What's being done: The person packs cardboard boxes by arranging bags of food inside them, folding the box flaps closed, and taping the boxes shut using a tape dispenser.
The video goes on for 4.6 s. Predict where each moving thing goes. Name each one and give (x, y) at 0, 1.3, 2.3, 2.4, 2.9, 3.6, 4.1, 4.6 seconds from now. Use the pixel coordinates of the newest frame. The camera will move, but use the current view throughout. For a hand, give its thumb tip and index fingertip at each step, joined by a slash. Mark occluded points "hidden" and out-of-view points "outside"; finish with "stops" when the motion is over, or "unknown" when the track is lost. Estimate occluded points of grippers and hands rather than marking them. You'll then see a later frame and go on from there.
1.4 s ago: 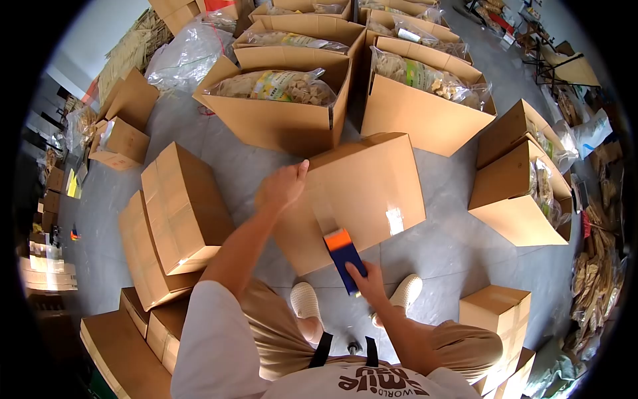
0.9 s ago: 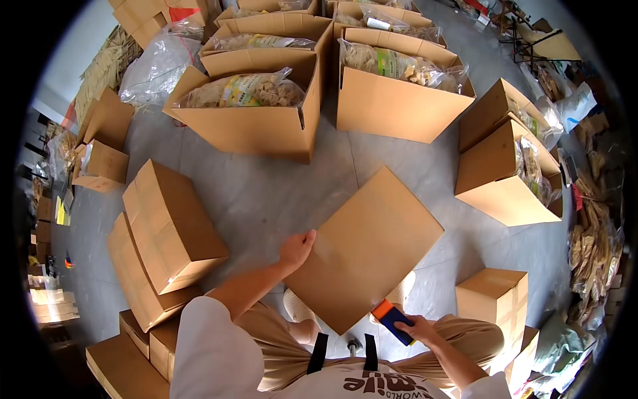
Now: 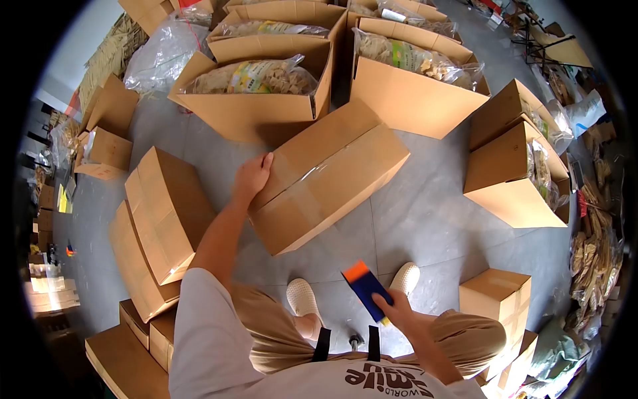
blue and orange tape dispenser: (368, 291) (453, 239) (132, 291) (127, 311) (366, 281) (469, 229) (466, 240) (449, 250)
taped cardboard box: (324, 178) (364, 222) (111, 287) (127, 294) (125, 304) stops
cardboard box packed with food: (254, 100) (254, 100) (254, 100) (254, 100) (254, 100) (260, 95) (289, 177) (332, 258)
clear bag of food with green and yellow label: (249, 78) (249, 78) (249, 78) (249, 78) (249, 78) (249, 78) (294, 186) (348, 281)
left hand: (270, 154)/(269, 156) (287, 207)/(274, 199) (58, 341)/(55, 329) (61, 338)/(56, 331) (117, 293)/(89, 256) (288, 113)/(290, 95) (315, 273)/(317, 268) (384, 316)/(405, 296)
right hand: (373, 297)/(375, 300) (443, 238)/(440, 250) (125, 301)/(143, 284) (123, 325)/(138, 309) (363, 309)/(373, 277) (480, 232)/(462, 235) (477, 239)/(458, 239) (446, 255)/(450, 255)

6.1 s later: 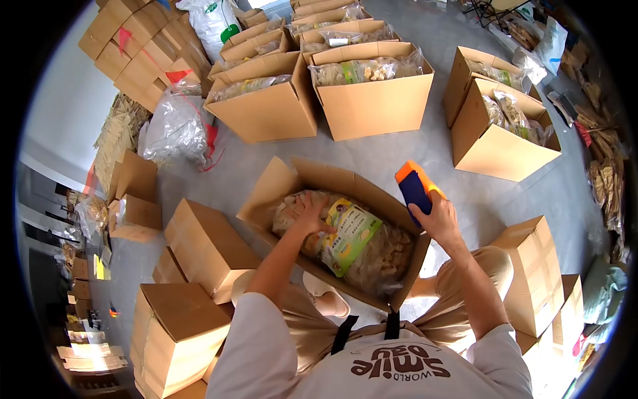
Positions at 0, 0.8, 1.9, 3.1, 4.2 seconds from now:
blue and orange tape dispenser: (417, 192) (469, 220) (428, 254) (372, 261) (379, 259)
cardboard box packed with food: (334, 233) (337, 244) (341, 241) (350, 255) (352, 243)
clear bag of food with green and yellow label: (344, 236) (340, 250) (337, 249) (332, 256) (332, 256)
left hand: (335, 234)/(325, 198) (252, 189)/(244, 177) (271, 217)/(262, 218) (292, 292)/(300, 260) (318, 237)/(281, 213)
right hand: (413, 203)/(428, 199) (460, 232)/(460, 226) (411, 265)/(430, 261) (372, 263)/(379, 266) (380, 266)/(383, 260)

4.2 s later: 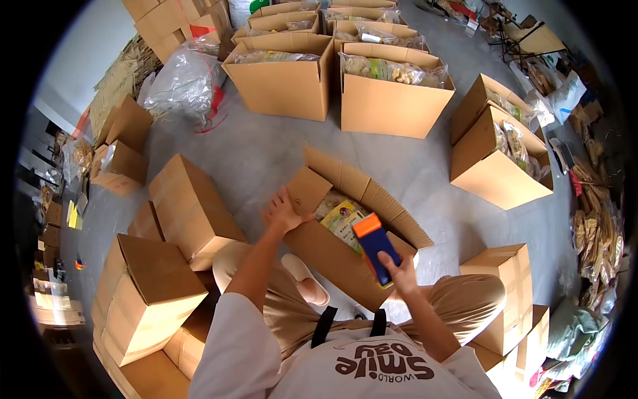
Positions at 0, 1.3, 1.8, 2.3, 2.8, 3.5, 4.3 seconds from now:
blue and orange tape dispenser: (377, 248) (414, 180) (335, 174) (324, 219) (312, 208) (317, 216) (394, 299)
cardboard box packed with food: (351, 229) (334, 230) (331, 232) (326, 228) (321, 226) (339, 243) (340, 239)
left hand: (314, 218)/(280, 186) (298, 191)/(294, 178) (291, 188)/(293, 188) (289, 185)/(290, 183) (296, 187)/(294, 190) (299, 202)/(298, 210) (295, 187)/(293, 192)
right hand: (379, 255)/(379, 251) (433, 167)/(419, 167) (350, 163)/(341, 180) (331, 224)/(329, 225) (318, 215)/(319, 214) (318, 222)/(324, 222) (397, 308)/(401, 309)

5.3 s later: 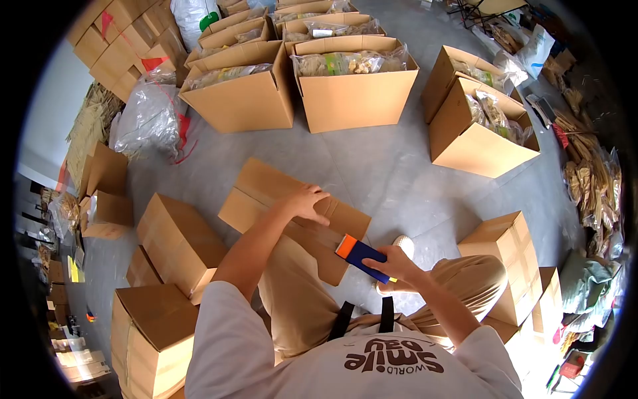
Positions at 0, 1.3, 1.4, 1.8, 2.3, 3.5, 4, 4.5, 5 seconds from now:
blue and orange tape dispenser: (364, 258) (376, 247) (379, 220) (391, 230) (365, 245) (326, 178) (357, 253) (338, 195) (349, 232)
cardboard box packed with food: (295, 217) (297, 218) (300, 212) (295, 209) (295, 209) (287, 177) (299, 191) (301, 183) (286, 154)
left hand: (325, 220)/(327, 198) (243, 210)/(224, 208) (246, 224)/(228, 230) (285, 213)/(286, 214) (331, 195)/(341, 207) (291, 144)/(287, 135) (277, 173)/(272, 167) (275, 147)/(266, 143) (261, 134)/(252, 126)
right hand: (367, 262)/(376, 261) (384, 235)/(383, 249) (383, 209)/(382, 225) (401, 239)/(397, 240) (377, 257)/(378, 255) (326, 176)/(328, 189) (356, 256)/(358, 260) (341, 195)/(343, 208) (347, 236)/(352, 243)

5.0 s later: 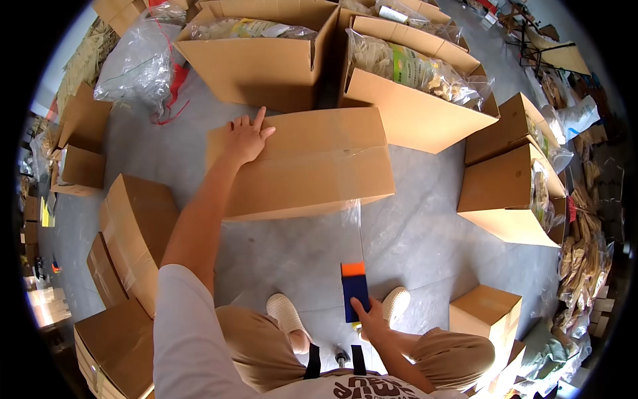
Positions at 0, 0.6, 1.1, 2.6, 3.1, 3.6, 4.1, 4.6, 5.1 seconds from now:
blue and orange tape dispenser: (355, 291) (352, 244) (369, 240) (374, 363) (387, 334) (390, 326) (281, 251) (375, 301) (279, 258)
cardboard box packed with food: (299, 165) (302, 169) (311, 195) (351, 305) (349, 242) (354, 258) (303, 212) (327, 236) (287, 199)
left hand: (272, 129)/(262, 111) (272, 134)/(262, 121) (276, 167)/(266, 154) (335, 328)/(343, 338) (291, 213)/(286, 218) (317, 250)/(311, 240) (234, 197)/(248, 194) (267, 225)/(265, 218) (217, 183)/(232, 191)
right hand: (353, 299)/(354, 301) (348, 237)/(357, 252) (366, 240)/(379, 246) (388, 378)/(378, 357) (391, 343)/(391, 338) (389, 327)/(390, 324) (287, 264)/(296, 256) (375, 303)/(381, 301) (280, 259)/(298, 263)

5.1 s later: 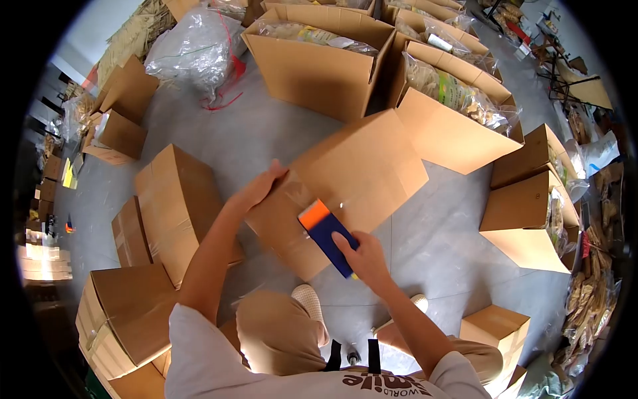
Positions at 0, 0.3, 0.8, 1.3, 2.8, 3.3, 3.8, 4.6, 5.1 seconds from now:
blue and orange tape dispenser: (329, 237) (360, 274) (331, 234) (459, 258) (530, 362) (523, 356) (526, 363) (529, 373) (524, 331)
cardboard box packed with food: (337, 192) (323, 171) (318, 168) (340, 205) (292, 201) (290, 199) (233, 198) (226, 182) (226, 182)
left hand: (277, 165)/(286, 177) (263, 152)/(260, 162) (260, 150)/(255, 164) (284, 196)/(278, 198) (278, 243)/(267, 236) (376, 243)/(383, 203) (263, 262)/(269, 243) (364, 316)/(347, 327) (457, 209)/(464, 186)
right hand: (332, 237)/(344, 245) (366, 281)/(373, 279) (320, 236)/(333, 245) (461, 256)/(458, 263) (525, 373)/(523, 358) (509, 373)/(516, 360) (514, 378)/(517, 367) (519, 386)/(520, 372) (537, 338)/(525, 331)

